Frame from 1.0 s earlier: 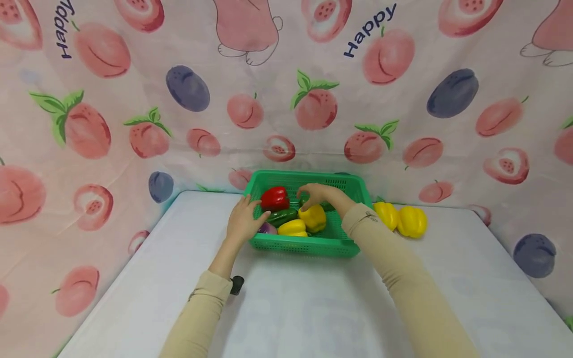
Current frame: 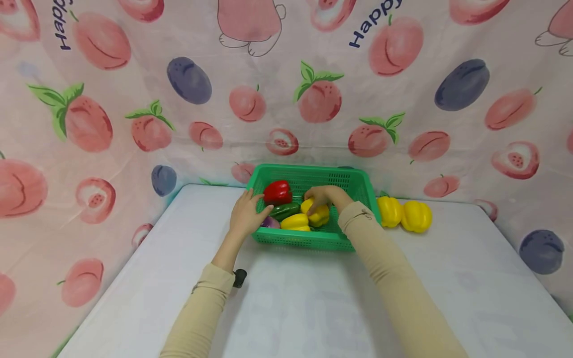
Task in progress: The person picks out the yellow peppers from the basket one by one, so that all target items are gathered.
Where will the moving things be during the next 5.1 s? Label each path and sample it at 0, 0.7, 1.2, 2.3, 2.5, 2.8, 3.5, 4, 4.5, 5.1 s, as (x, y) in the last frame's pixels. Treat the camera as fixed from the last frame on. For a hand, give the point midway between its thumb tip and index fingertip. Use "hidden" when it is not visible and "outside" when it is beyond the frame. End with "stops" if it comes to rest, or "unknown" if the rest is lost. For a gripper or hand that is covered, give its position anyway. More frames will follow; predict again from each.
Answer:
yellow bell pepper: (315, 212) (316, 209) (314, 199) (322, 191) (323, 190) (326, 191) (333, 201) (345, 210) (356, 218) (376, 221)
right hand: (307, 207) (308, 205) (310, 196) (319, 186) (320, 186) (324, 186) (332, 196) (346, 206) (356, 215) (377, 219)

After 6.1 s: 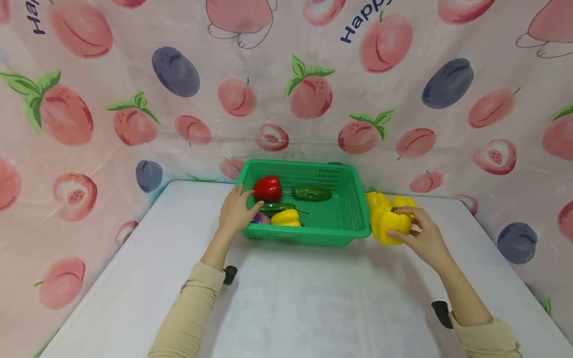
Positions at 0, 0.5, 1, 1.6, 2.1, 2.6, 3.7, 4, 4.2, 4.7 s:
right hand: (393, 222) (391, 220) (383, 221) (378, 222) (379, 222) (380, 222) (382, 217) (388, 212) (389, 211) (378, 201)

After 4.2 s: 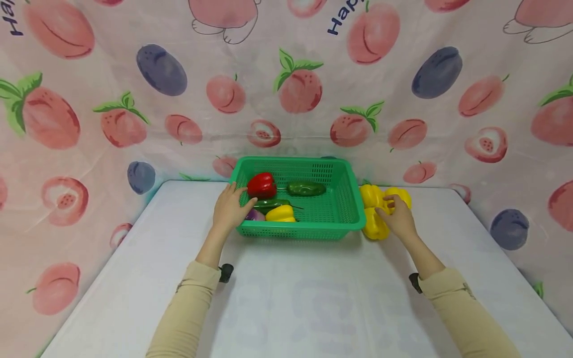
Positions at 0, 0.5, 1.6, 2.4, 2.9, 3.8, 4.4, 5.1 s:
right hand: (382, 203) (371, 194) (321, 187) (295, 201) (290, 208) (286, 211) (289, 212) (291, 212)

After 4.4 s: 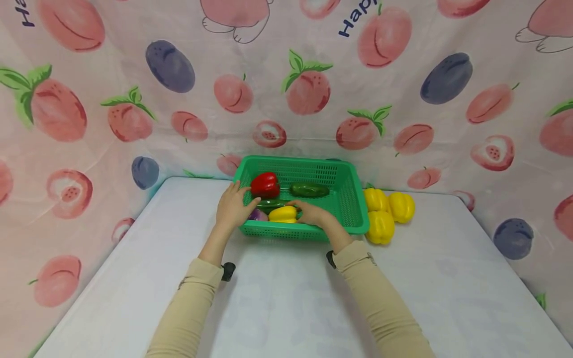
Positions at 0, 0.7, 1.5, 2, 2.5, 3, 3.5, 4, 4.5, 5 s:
yellow bell pepper: (284, 216) (286, 215) (289, 207) (292, 194) (300, 187) (316, 187) (338, 188) (362, 190) (380, 195) (394, 200)
right hand: (293, 213) (295, 212) (290, 204) (294, 191) (302, 184) (320, 183) (345, 188) (368, 192) (382, 193) (397, 194)

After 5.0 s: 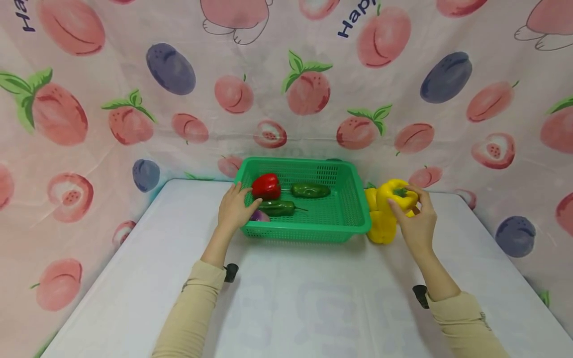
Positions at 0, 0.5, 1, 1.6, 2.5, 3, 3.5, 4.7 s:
yellow bell pepper: (396, 199) (404, 205) (407, 210) (411, 220) (410, 230) stops
right hand: (398, 193) (406, 196) (406, 199) (413, 203) (407, 213) (405, 214) (409, 215) (415, 214)

